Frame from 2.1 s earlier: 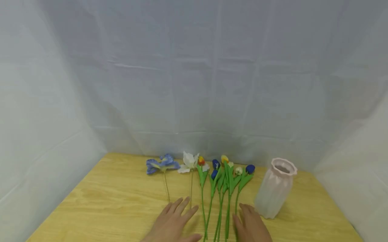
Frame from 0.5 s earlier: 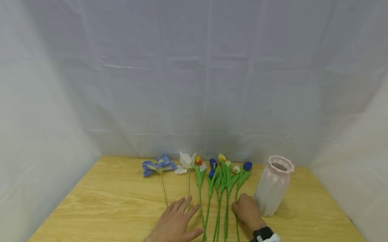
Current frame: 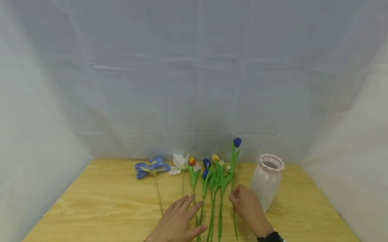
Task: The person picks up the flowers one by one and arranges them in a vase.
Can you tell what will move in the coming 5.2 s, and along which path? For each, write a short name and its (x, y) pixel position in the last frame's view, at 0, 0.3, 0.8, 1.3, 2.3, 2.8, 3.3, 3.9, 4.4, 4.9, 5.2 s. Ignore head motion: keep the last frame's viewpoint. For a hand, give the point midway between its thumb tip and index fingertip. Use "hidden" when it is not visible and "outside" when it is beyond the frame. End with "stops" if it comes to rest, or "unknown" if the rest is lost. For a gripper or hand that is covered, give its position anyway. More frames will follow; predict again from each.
blue tulip: (233, 168) (236, 156) (263, 134) (301, 117) (320, 124) (301, 136) (297, 137) (269, 156) stops
left hand: (200, 209) (208, 206) (219, 199) (225, 194) (223, 199) (220, 201) (218, 202) (215, 204) (211, 204) (201, 205) (196, 205)
right hand: (226, 193) (230, 183) (247, 165) (270, 150) (285, 151) (275, 161) (274, 163) (275, 165) (252, 180) (225, 200) (218, 200)

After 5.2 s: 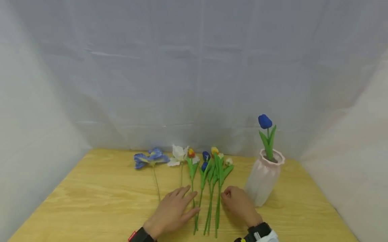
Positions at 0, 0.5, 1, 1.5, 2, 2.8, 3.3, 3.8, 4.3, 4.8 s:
cream white tulip: (221, 180) (221, 180) (222, 182) (228, 171) (240, 149) (294, 125) (336, 115) (342, 115) (306, 130) (295, 137)
left hand: (194, 198) (187, 197) (187, 198) (194, 195) (201, 193) (222, 188) (235, 188) (235, 188) (230, 192) (225, 194)
right hand: (216, 193) (212, 193) (216, 194) (220, 184) (231, 170) (276, 145) (306, 134) (308, 130) (283, 147) (274, 156)

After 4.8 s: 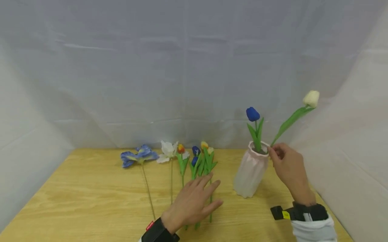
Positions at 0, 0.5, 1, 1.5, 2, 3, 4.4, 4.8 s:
cream white tulip: (283, 130) (265, 143) stops
yellow and cream tulip: (210, 167) (210, 167) (210, 167) (210, 167) (210, 167) (210, 167) (219, 158) (234, 139)
left hand: (215, 189) (214, 190) (207, 190) (198, 191) (187, 193) (169, 196) (177, 193) (185, 192)
right hand: (262, 149) (262, 150) (259, 155) (236, 171) (216, 184) (205, 184) (213, 175) (224, 163)

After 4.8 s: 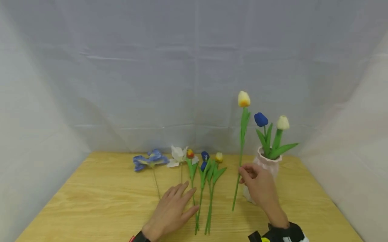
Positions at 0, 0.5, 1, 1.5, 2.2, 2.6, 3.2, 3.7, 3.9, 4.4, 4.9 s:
yellow and cream tulip: (242, 143) (269, 132) (316, 117) (343, 112) (313, 141) (304, 141) (290, 143) stops
left hand: (193, 195) (205, 191) (216, 187) (224, 184) (219, 189) (215, 191) (209, 192) (199, 194) (194, 194) (187, 196) (182, 197)
right hand: (232, 168) (254, 157) (283, 142) (298, 132) (278, 152) (273, 157) (264, 166) (234, 185) (227, 190) (217, 194) (209, 195)

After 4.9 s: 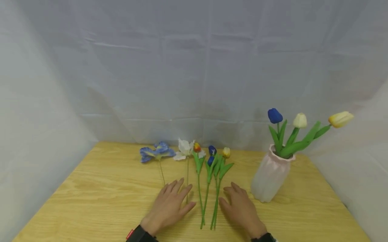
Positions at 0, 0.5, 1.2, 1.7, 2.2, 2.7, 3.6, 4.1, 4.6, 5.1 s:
blue tulip: (216, 173) (216, 173) (216, 173) (218, 172) (222, 162) (226, 155) (248, 143) (266, 138) (285, 133) (303, 124)
left hand: (189, 191) (186, 192) (186, 192) (185, 192) (187, 192) (191, 191) (201, 191) (208, 190) (215, 189) (222, 189)
right hand: (216, 191) (211, 192) (214, 195) (215, 192) (218, 188) (221, 183) (238, 176) (252, 172) (266, 169) (281, 160)

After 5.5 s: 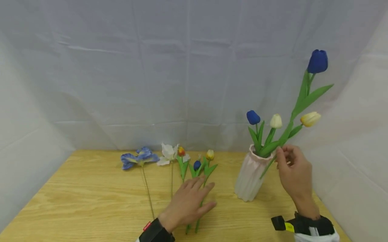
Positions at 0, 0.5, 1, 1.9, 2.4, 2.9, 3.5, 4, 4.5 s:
blue tulip: (295, 114) (325, 100) (315, 109) (302, 130) (306, 150) (302, 151) stops
left hand: (210, 190) (210, 191) (210, 192) (205, 194) (204, 194) (200, 195) (192, 196) (182, 197) unknown
right hand: (272, 149) (286, 136) (278, 139) (265, 155) (266, 160) (256, 175) (228, 195) (216, 196) (206, 195)

